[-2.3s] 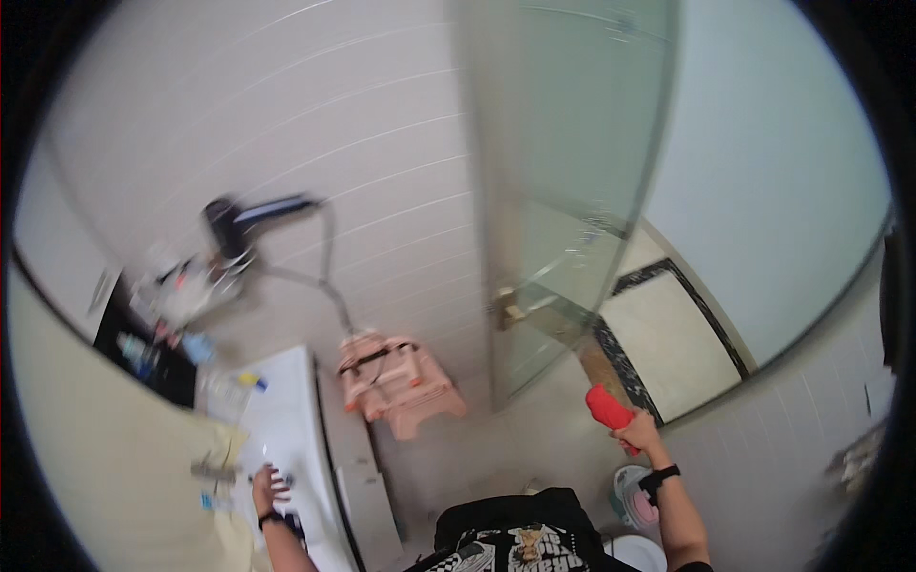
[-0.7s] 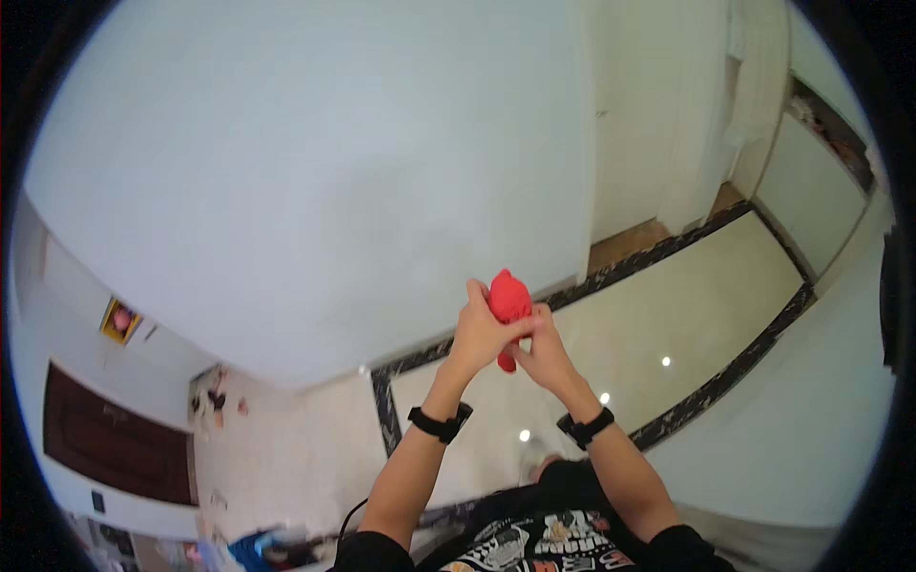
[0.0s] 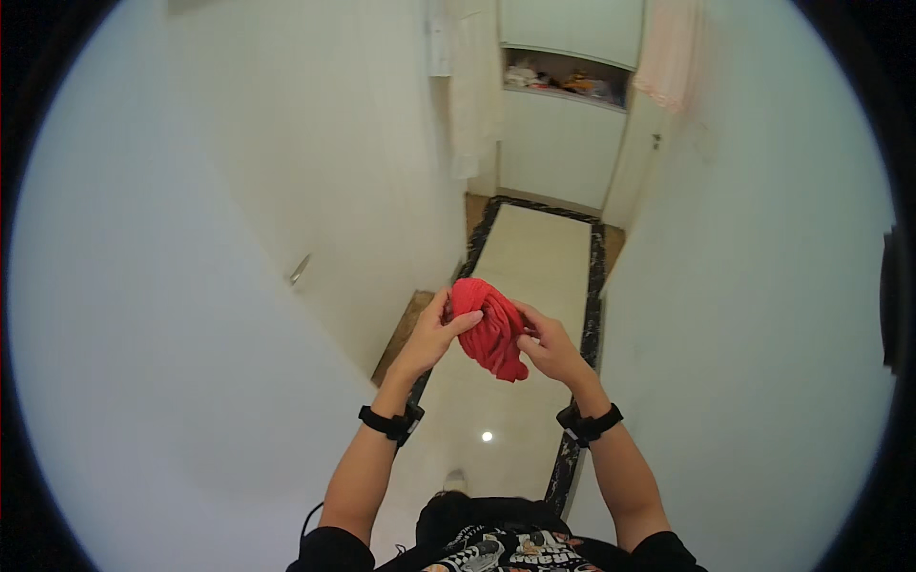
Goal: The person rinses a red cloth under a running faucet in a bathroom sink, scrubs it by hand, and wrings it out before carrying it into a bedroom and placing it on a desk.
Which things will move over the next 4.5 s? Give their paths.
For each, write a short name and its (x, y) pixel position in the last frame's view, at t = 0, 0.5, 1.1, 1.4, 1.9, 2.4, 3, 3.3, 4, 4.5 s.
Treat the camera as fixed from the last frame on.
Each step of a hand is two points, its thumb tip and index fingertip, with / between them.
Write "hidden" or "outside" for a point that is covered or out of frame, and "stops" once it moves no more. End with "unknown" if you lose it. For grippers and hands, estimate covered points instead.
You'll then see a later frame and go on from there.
red cloth: (490, 327) (496, 358) (497, 408) (485, 418) (549, 443) (542, 438) (525, 351) (488, 376) (490, 434) (554, 352)
white door with lever handle: hidden hidden (234, 256) (234, 256) (234, 256) (318, 262) (290, 261) (242, 302) (353, 547) (373, 559)
left hand: (478, 309)/(471, 300) (481, 348)/(476, 350) (481, 380)/(479, 362) (467, 383)/(460, 373) (404, 338)/(387, 324) (380, 281)/(374, 242) (453, 298)/(467, 270) (489, 295)/(479, 293) (321, 522)/(307, 525) outside
right hand: (517, 334)/(507, 300) (550, 303)/(551, 292) (491, 419)/(494, 389) (486, 420)/(486, 417) (551, 399)/(547, 407) (564, 414)/(556, 411) (554, 321)/(545, 320) (503, 334)/(496, 334) (491, 399)/(495, 400) (575, 316)/(572, 322)

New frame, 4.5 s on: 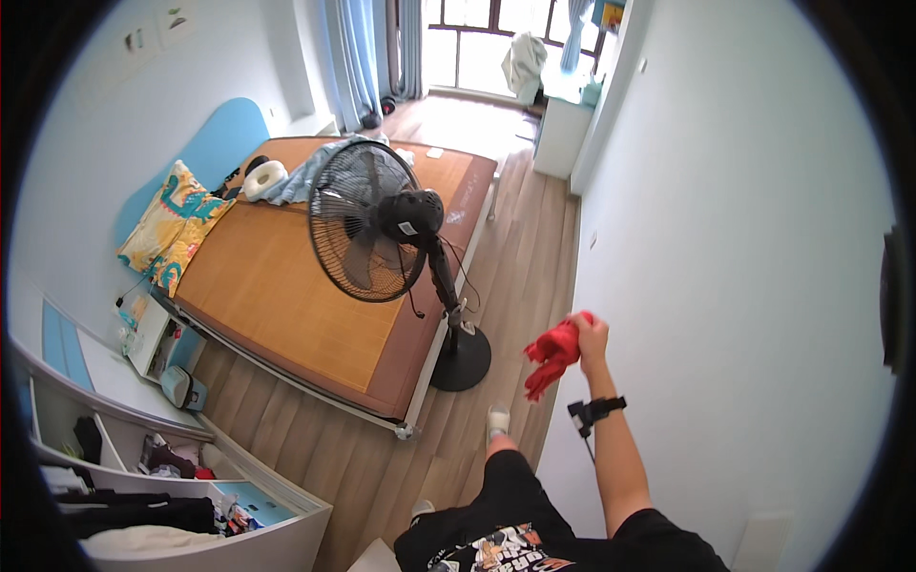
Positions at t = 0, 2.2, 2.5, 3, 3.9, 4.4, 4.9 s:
red cloth: (554, 352) (490, 324) (477, 317) (463, 314) (484, 386) (502, 357) (482, 360)
left hand: outside (370, 298)/(386, 298) (418, 292)/(398, 277) (388, 268)/(386, 268) (462, 469)/(461, 465) (456, 347)/(440, 326) (414, 327)/(404, 322)
right hand: (574, 315)/(571, 322) (569, 256)/(554, 279) (558, 258)/(544, 269) (550, 266)/(543, 272) (558, 417)/(565, 423) (534, 335)/(555, 309) (530, 323)/(531, 309)

